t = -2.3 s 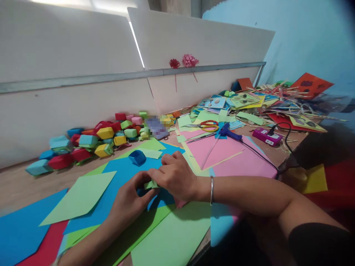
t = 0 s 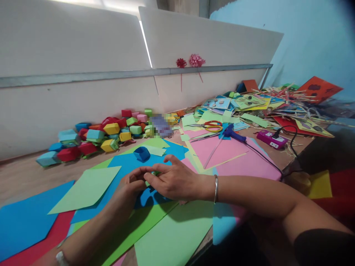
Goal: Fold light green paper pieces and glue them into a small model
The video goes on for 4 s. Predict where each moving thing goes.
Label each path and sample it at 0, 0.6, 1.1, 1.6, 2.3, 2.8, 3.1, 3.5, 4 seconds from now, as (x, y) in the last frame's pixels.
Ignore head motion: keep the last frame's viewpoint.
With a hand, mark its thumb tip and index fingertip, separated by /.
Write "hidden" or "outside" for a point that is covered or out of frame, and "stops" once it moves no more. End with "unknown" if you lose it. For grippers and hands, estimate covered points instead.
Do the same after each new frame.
blue hot glue gun: (233, 134) (233, 134) (233, 134) (224, 124) (214, 112) (176, 158) (176, 160) (175, 161) hidden
left hand: (149, 184)/(153, 170) (163, 183)/(160, 174) (164, 180)/(161, 165) (157, 175)/(157, 170) (152, 170)/(158, 166) (152, 170)/(158, 168) stops
right hand: (153, 178)/(150, 179) (156, 176)/(148, 175) (163, 172)/(156, 168) (221, 139)/(219, 134) (211, 122)/(214, 126) (174, 171)/(192, 172) (173, 174)/(190, 173) (174, 174)/(177, 172) unknown

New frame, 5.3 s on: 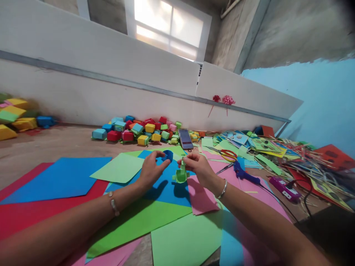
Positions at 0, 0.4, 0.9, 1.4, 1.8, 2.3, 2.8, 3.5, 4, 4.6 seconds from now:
folded light green paper piece: (181, 174) (185, 184) (197, 173) (196, 175) (193, 172) (198, 165) hidden hidden hidden hidden
small blue paper box: (168, 156) (170, 157) (174, 161) (184, 166) (185, 166) (181, 167) (183, 171) (185, 171) (188, 174) (189, 172)
right hand: (180, 159)/(185, 161) (177, 174)/(181, 174) (189, 165)/(190, 167) (188, 165)/(187, 167) (189, 164)/(190, 166) (190, 163)/(188, 167) (191, 165)/(188, 164) (189, 163)/(189, 168) (189, 162)/(188, 164) (190, 161)/(189, 162)

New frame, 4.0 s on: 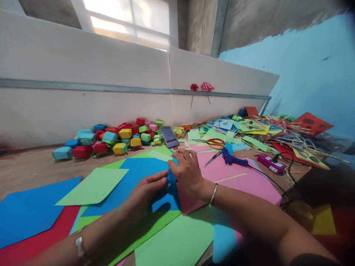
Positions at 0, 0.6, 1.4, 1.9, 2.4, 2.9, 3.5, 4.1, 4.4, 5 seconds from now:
folded light green paper piece: hidden hidden hidden (178, 188) (177, 177) (178, 177) (180, 179) (180, 182) (177, 180) (174, 181)
small blue paper box: (171, 174) (170, 173) (160, 184) (164, 179) (167, 173) (170, 173) (171, 175) (172, 174) (170, 171) (169, 170)
left hand: (171, 180)/(171, 171) (170, 180)/(170, 169) (164, 181)/(168, 172) (165, 177)/(163, 162) (167, 178)/(167, 164) (172, 183)/(169, 165) (171, 184)/(172, 165) (171, 181)/(173, 165) (170, 181)/(166, 166) (162, 179)/(168, 162)
right hand: (170, 162)/(171, 164) (171, 161)/(170, 162) (163, 187)/(152, 179) (176, 203)/(181, 182) (175, 184)/(178, 171) (175, 182)/(179, 175) (177, 178)/(180, 177) (176, 181)/(182, 178) (177, 179)/(180, 174) (177, 185)/(173, 167)

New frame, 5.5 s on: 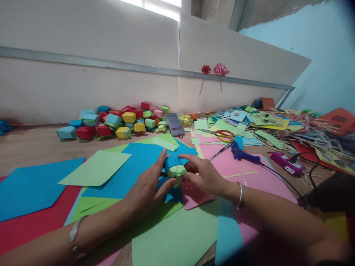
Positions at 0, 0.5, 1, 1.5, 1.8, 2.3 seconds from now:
left hand: (173, 178)/(167, 148) (170, 178)/(169, 150) (168, 176)/(176, 153) (165, 174)/(178, 156) (168, 173)/(178, 158) (172, 165)/(174, 154)
right hand: (182, 175)/(176, 158) (178, 177)/(176, 155) (177, 178)/(176, 155) (175, 179)/(174, 160) (176, 178)/(174, 161) (179, 173)/(176, 162)

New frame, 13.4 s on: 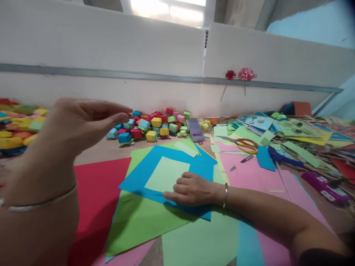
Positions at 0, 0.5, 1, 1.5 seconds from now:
light green paper sheet: (167, 175) (172, 172) (175, 174) (173, 176)
right hand: (175, 196)/(169, 196) (180, 183)/(180, 185) (175, 202)/(178, 190) (176, 187)/(175, 171)

